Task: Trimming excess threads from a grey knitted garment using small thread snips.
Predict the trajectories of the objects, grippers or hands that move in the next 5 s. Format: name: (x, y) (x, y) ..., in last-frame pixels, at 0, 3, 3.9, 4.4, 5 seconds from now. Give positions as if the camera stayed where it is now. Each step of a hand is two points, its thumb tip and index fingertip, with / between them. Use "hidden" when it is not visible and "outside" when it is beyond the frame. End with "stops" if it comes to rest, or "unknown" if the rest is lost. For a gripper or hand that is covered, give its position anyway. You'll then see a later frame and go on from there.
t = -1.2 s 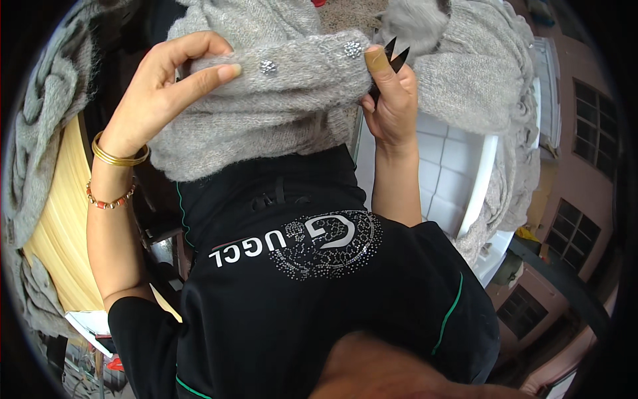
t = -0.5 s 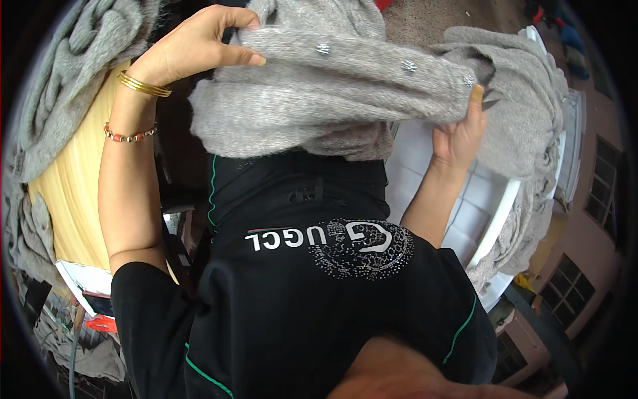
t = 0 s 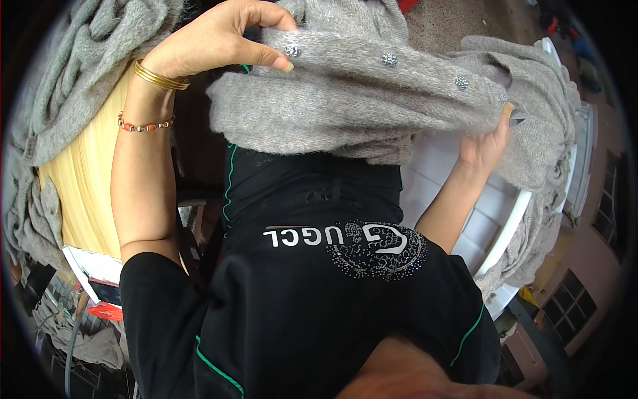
black thread snips: (515, 118) (474, 155) (508, 216) (525, 189) (545, 147)
grey knitted cardigan with sparkly buttons: (533, 120) (533, 120) (528, 124) (560, 137) (431, 13)
right hand: (511, 105)/(496, 102) (457, 154)/(449, 139) (489, 220)/(492, 199) (529, 178)/(561, 166) (534, 131)/(553, 113)

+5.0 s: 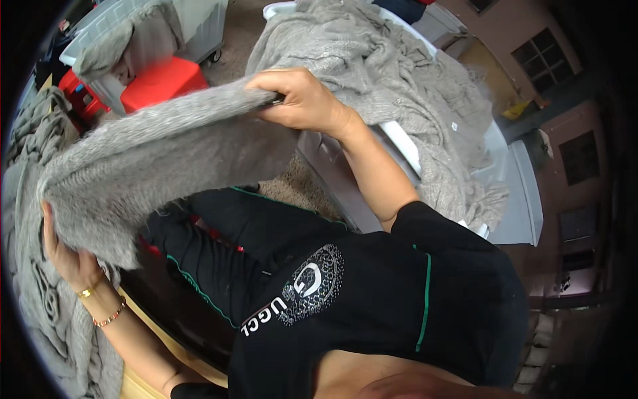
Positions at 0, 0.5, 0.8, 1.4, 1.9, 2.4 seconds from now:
black thread snips: (273, 99) hidden hidden hidden (244, 146) (244, 131)
grey knitted cardigan with sparkly buttons: (179, 145) (200, 239) (175, 248) (204, 222) (210, 199) (209, 194)
left hand: (52, 210)/(56, 185) (179, 230)/(157, 207) (151, 287)/(134, 273) (137, 304)/(128, 292) (189, 220)/(179, 211) (186, 219)/(184, 216)
right hand: (260, 107)/(246, 89) (142, 243)/(132, 228) (152, 224)/(157, 222) (237, 167)/(229, 155) (233, 155)/(230, 147) (232, 142)/(234, 142)

